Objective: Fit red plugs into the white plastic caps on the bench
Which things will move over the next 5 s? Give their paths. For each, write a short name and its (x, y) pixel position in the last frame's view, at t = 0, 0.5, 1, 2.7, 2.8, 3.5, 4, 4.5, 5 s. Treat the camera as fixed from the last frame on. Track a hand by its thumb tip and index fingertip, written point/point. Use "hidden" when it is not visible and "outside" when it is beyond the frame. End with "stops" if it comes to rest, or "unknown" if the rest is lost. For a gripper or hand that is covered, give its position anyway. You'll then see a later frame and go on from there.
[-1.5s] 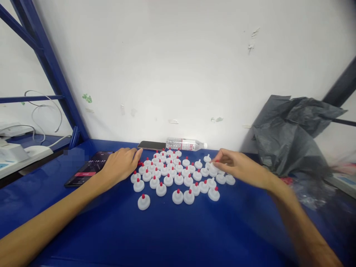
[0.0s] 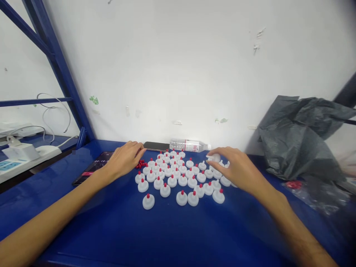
white plastic cap: (214, 158) (230, 197) (238, 201) stops
white plastic cap: (219, 197) (219, 197) (219, 197) (186, 173) (203, 162) (211, 206) (213, 203) stops
white plastic cap: (209, 189) (209, 189) (209, 189) (209, 189) (209, 189) (209, 189) (209, 188) (205, 167) (185, 180)
small red plug: hidden hidden hidden hidden hidden hidden (210, 183) (209, 162) (176, 180)
right hand: (208, 158)/(207, 158) (220, 192)/(228, 195) (227, 201)/(229, 194) (179, 177)/(177, 177) (198, 161)/(199, 161) (212, 211)/(213, 205) (206, 197)/(209, 192) (199, 166)/(208, 167) (173, 184)/(175, 175)

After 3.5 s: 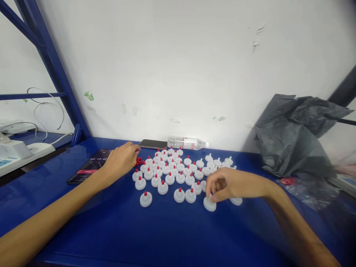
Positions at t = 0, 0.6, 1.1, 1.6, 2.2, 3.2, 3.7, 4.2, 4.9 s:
white plastic cap: (204, 185) (208, 186) (203, 164) (183, 178) (185, 169) (205, 185) stops
white plastic cap: (199, 174) (199, 174) (199, 174) (199, 174) (199, 174) (199, 174) (199, 174) (201, 163) (175, 181)
small red plug: hidden (208, 181) (207, 160) (174, 178) hidden hidden hidden hidden hidden
left hand: (135, 151)/(138, 153) (133, 156)/(135, 160) (138, 150)/(136, 158) (170, 178)/(168, 172) (159, 171)/(155, 185) (133, 154)/(135, 159) (131, 157)/(135, 162) (143, 147)/(148, 149) (162, 175)/(169, 176)
right hand: (210, 208)/(211, 202) (204, 195)/(208, 189) (198, 164)/(207, 165) (172, 181)/(174, 172) (188, 167)/(183, 168) (205, 181)/(206, 188) (198, 174)/(195, 181) (197, 164)/(191, 162) (173, 190)/(168, 179)

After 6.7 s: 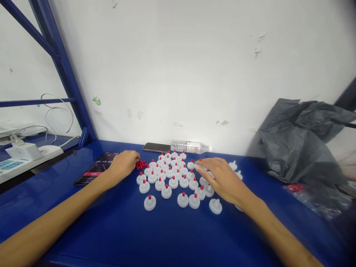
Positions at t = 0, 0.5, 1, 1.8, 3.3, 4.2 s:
white plastic cap: (199, 168) (188, 174) (198, 163) (199, 172) hidden (198, 174)
white plastic cap: (200, 194) (200, 194) (200, 194) (200, 194) (184, 183) (204, 169)
small red plug: hidden hidden (201, 188) (201, 188) (176, 186) hidden
left hand: (134, 159)/(137, 164) (159, 164)/(162, 159) unknown
right hand: (199, 169)/(193, 167) (185, 180)/(176, 172) (195, 170)/(185, 169) (199, 167)/(195, 171) (179, 184)/(177, 184) (201, 165)/(204, 171)

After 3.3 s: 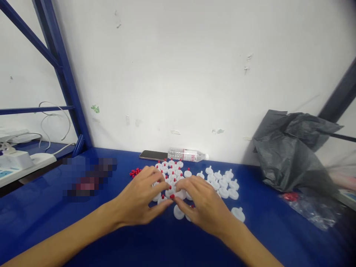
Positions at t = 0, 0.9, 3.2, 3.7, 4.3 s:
white plastic cap: (181, 193) (200, 178) hidden (197, 204) (197, 204)
white plastic cap: (191, 213) (191, 213) (175, 203) (199, 178) (190, 209)
left hand: (166, 193)/(168, 191) (138, 156)/(136, 162) (161, 199)/(166, 205) (138, 152)/(134, 162) (126, 164)/(130, 169)
right hand: (176, 194)/(174, 195) (198, 174)/(200, 181) (161, 215)/(163, 188) (195, 176)/(193, 178) (184, 207)/(187, 207)

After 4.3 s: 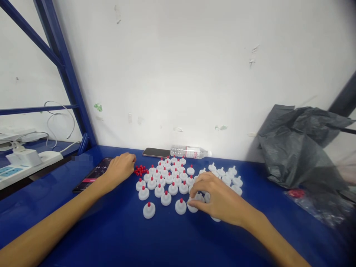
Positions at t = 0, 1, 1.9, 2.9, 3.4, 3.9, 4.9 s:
white plastic cap: hidden (194, 182) (185, 181) (194, 188) (194, 187) (194, 187) hidden
left hand: (130, 161)/(133, 166) (136, 159)/(137, 167) unknown
right hand: (187, 203)/(190, 203) (194, 179)/(189, 179) (184, 186)/(174, 177) (194, 180)/(194, 186) (194, 178)/(194, 184) (196, 180)/(196, 186) (189, 183)/(182, 179)

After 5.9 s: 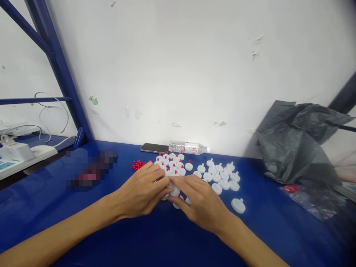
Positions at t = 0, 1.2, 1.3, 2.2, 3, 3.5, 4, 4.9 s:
white plastic cap: (175, 190) (189, 175) (189, 176) hidden hidden hidden hidden hidden
white plastic cap: (189, 167) (189, 167) (189, 167) (189, 157) (167, 175) (197, 155) (189, 165) hidden
left hand: (166, 186)/(167, 194) (136, 155)/(140, 159) unknown
right hand: (168, 193)/(161, 184) (191, 171)/(187, 176) (191, 170)/(187, 173) (184, 162)/(181, 158) (162, 178)/(157, 175) (197, 157)/(189, 157) (190, 164)/(183, 161) (182, 170)/(176, 172)

